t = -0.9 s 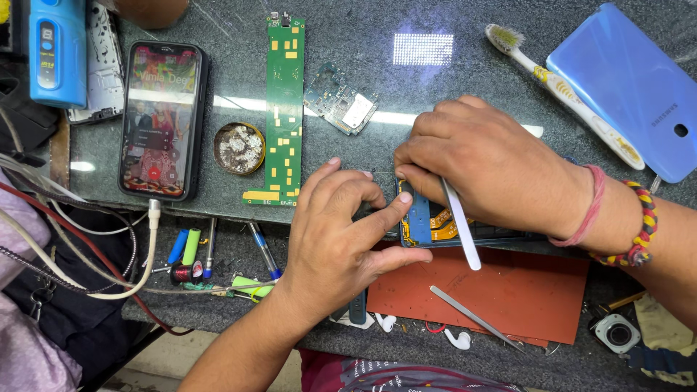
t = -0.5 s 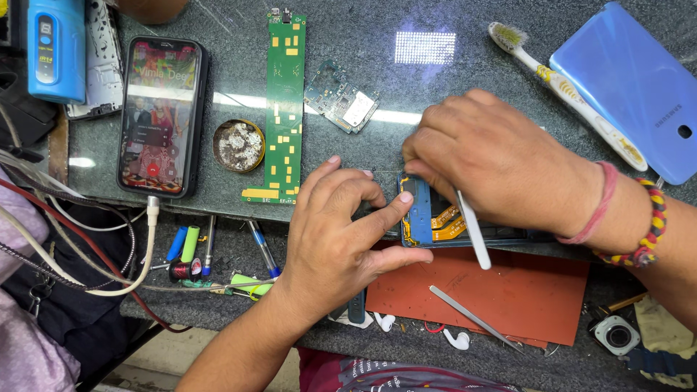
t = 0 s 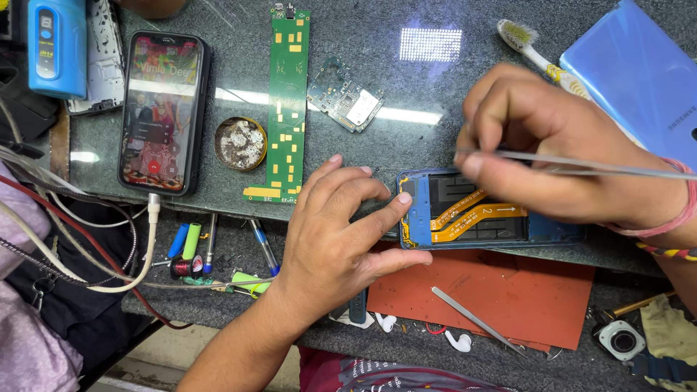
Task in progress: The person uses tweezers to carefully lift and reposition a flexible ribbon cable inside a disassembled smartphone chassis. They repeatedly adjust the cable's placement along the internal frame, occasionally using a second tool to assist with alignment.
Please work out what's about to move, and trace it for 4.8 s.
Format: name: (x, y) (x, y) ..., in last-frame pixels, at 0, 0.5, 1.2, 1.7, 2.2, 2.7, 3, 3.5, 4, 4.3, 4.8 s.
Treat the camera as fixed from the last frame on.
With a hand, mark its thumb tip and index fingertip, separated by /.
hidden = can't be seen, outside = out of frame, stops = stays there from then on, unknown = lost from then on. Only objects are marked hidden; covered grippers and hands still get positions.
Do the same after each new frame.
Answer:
metal tweezers: (588, 166) (539, 149) (608, 110) (581, 129) (575, 136) (576, 144) (588, 141) (594, 139) (589, 136) (603, 135) (595, 131)
blue phone chassis with orange ribbon cables: (490, 211) (490, 211) (436, 184) (421, 182) stops
small round flux tin: (241, 144) (241, 144) (227, 135) stops
small phone motherboard: (344, 97) (344, 97) (364, 92) stops
white charging cable: (154, 218) (154, 218) (154, 218) (154, 218) (154, 218) (154, 218) (154, 218) (154, 218) (154, 218) (154, 218) (138, 207)
left hand: (423, 265)/(404, 203) (418, 260)/(397, 201) (383, 220)/(385, 193) (439, 265)/(447, 212) (431, 252)/(445, 212) (433, 253)/(448, 212) (436, 252)/(451, 211) (435, 252)/(450, 210) (435, 253)/(451, 211) (302, 208)/(299, 203) (154, 185)/(136, 187)
right hand: (481, 160)/(494, 160) (478, 171)/(474, 149) (529, 147)/(533, 128) (515, 157)/(503, 147) (508, 163)/(503, 151) (505, 164)/(497, 151) (513, 162)/(504, 149) (512, 161)/(507, 150) (505, 158)/(498, 146) stops

